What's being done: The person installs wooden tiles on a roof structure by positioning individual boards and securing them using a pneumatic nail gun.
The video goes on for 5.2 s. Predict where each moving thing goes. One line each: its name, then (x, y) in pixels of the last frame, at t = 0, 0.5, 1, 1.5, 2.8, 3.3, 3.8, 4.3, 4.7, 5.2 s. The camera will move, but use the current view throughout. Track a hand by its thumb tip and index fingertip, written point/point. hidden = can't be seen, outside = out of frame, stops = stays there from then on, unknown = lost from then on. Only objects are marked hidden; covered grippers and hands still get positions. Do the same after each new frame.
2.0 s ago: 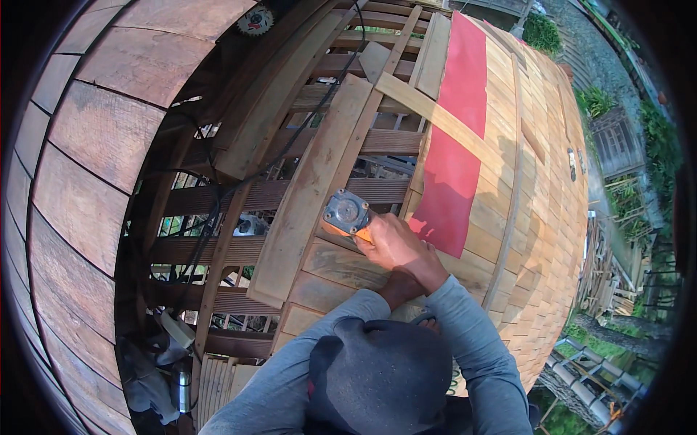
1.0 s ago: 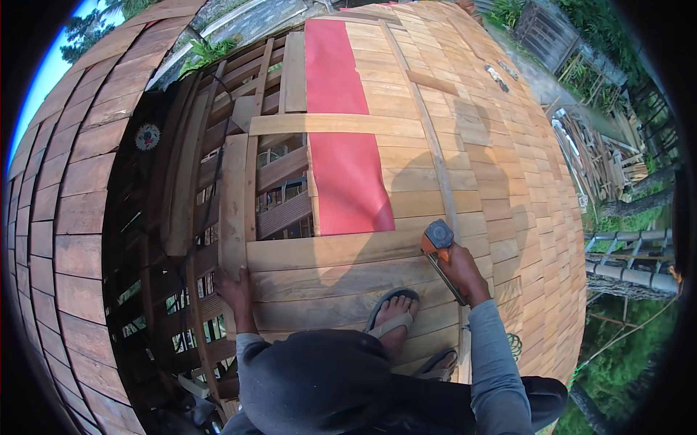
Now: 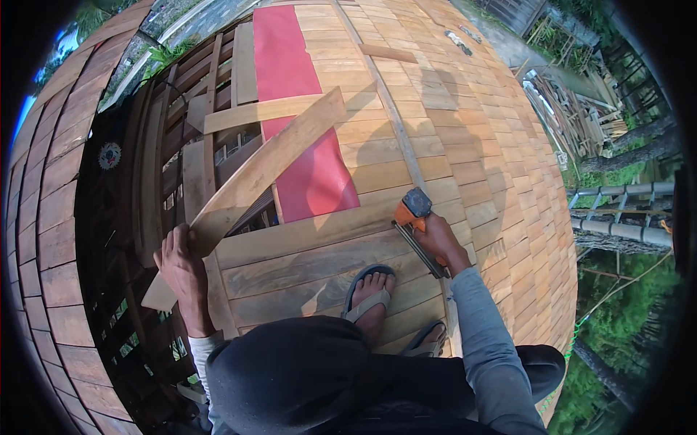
orange pneumatic nail gun: (414, 214) (459, 227) (402, 190) (380, 193) (392, 196) (390, 187) (307, 168) (197, 208) (186, 239) (445, 157)
light wooden roof board: (251, 183) (315, 208) (307, 203) (307, 205) (300, 206) (298, 205) (292, 207) (282, 208) (321, 209) (317, 199)
left hand: (190, 232)/(187, 228) (288, 192)/(275, 194) (292, 191)/(282, 190) (292, 189)/(275, 193) (290, 193)/(275, 200) (291, 193)/(278, 204) (306, 202)/(280, 181) (323, 220)/(310, 191) (331, 229)/(312, 190) (306, 199)/(294, 180)
right hand: (416, 231)/(419, 218) (454, 241)/(462, 231) (398, 206)/(404, 192) (381, 206)/(385, 192) (387, 211)/(392, 205) (384, 203)/(388, 201) (314, 187)/(315, 173) (224, 216)/(223, 206) (218, 239)/(218, 234) (459, 188)/(462, 173)

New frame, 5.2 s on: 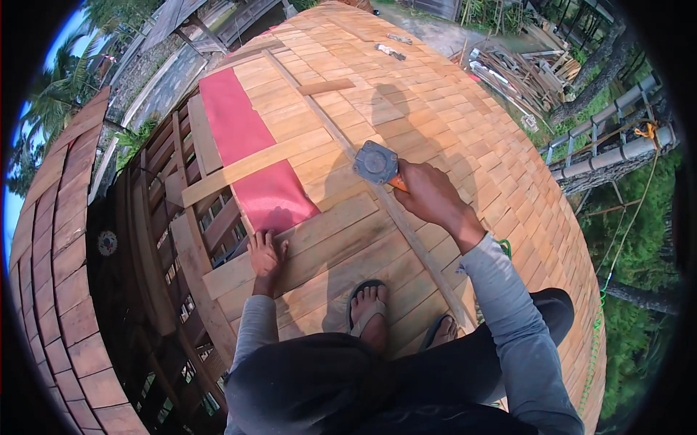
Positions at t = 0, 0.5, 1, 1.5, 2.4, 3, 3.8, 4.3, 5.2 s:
orange pneumatic nail gun: (379, 166) (410, 219) (415, 218) (368, 216) (380, 213) (414, 179) (398, 189) (353, 214) (347, 224)
light wooden roof board: (294, 241) (286, 250) (278, 254) (282, 250) (277, 242) (292, 246) (294, 244) (287, 247) (297, 244)
left hand: (285, 244)/(270, 231) (357, 226)/(332, 211) (346, 216)/(325, 206) (270, 269)/(265, 251) (262, 243)/(243, 250) (272, 250)/(256, 254) (280, 245)/(253, 237) stops
right hand: (402, 188)/(400, 174) (416, 236)/(419, 226) (419, 236)/(424, 226) (374, 233)/(376, 222) (382, 229)/(384, 218) (409, 194)/(417, 193) (396, 205)/(404, 201) (355, 229)/(358, 221) (351, 241)/(354, 230)

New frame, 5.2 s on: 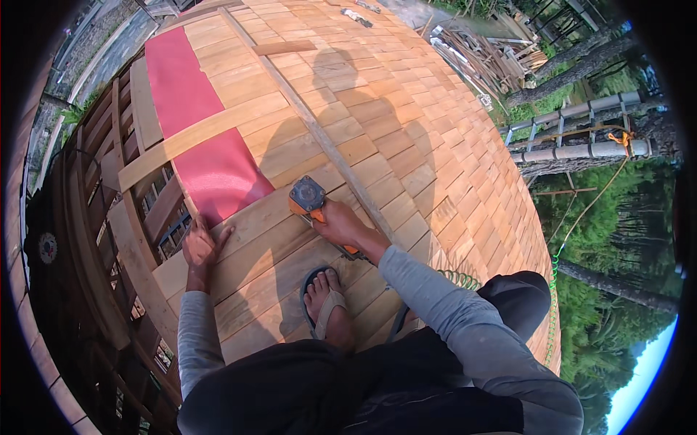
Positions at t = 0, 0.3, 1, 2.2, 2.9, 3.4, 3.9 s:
orange pneumatic nail gun: (308, 201) (311, 190) (203, 217) (266, 241) (365, 194) (343, 190) (340, 185)
light wooden roof board: (251, 224) (243, 225) (234, 234) stops
left hand: (231, 230)/(204, 221) (233, 227)/(205, 217) (290, 271)/(252, 251) (278, 265)/(253, 247) (219, 214)/(194, 194) (236, 223)/(214, 201) (244, 238)/(227, 211)
right hand: (313, 221)/(315, 208) (314, 210)/(317, 198) (218, 237)/(216, 222) (303, 234)/(292, 216) (378, 210)/(376, 192) (340, 198)/(343, 192) (340, 199)/(345, 193)

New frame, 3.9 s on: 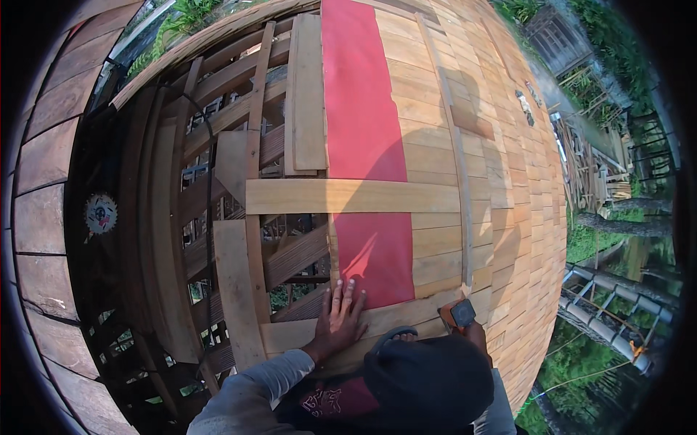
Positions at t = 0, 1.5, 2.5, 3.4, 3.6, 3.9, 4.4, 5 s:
orange pneumatic nail gun: (458, 315) (423, 313) (520, 314) (451, 304) (446, 299) (448, 294) (454, 299) (435, 299)
light wooden roof board: (236, 296) (236, 296) (368, 273) (367, 284) stops
left hand: (366, 324)/(362, 291) (237, 337)/(220, 336) (351, 263)/(333, 258) (360, 282)/(346, 270) (361, 283)/(349, 273) (364, 283)/(353, 274) (368, 285)/(357, 277) (360, 284)/(349, 275)
right hand: (454, 329)/(458, 322) (439, 322)/(443, 313) (507, 327)/(516, 319) (445, 319)/(449, 304) (437, 313)/(439, 299) (439, 305)/(442, 299) (441, 310)/(444, 300) (430, 316)/(436, 302)

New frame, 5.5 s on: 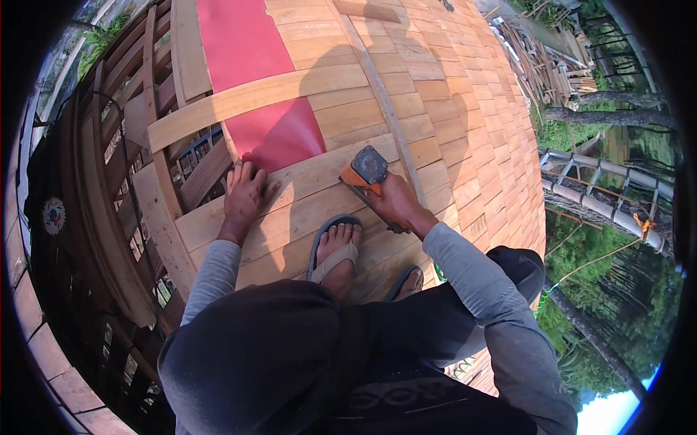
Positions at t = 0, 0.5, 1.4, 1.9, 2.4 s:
orange pneumatic nail gun: (365, 173) (360, 163) (356, 130) (350, 151) (358, 159)
light wooden roof board: (290, 189) (287, 174) (287, 187) (290, 186) (279, 188)
left hand: (275, 196)/(262, 189) (273, 179)/(258, 171) (277, 183)/(260, 180) (276, 183)/(258, 177) (223, 216)/(212, 215)
right hand: (366, 193)/(369, 180) (361, 184)/(363, 170) (356, 156)/(357, 142) (352, 169)/(356, 158) (352, 176)/(344, 160)

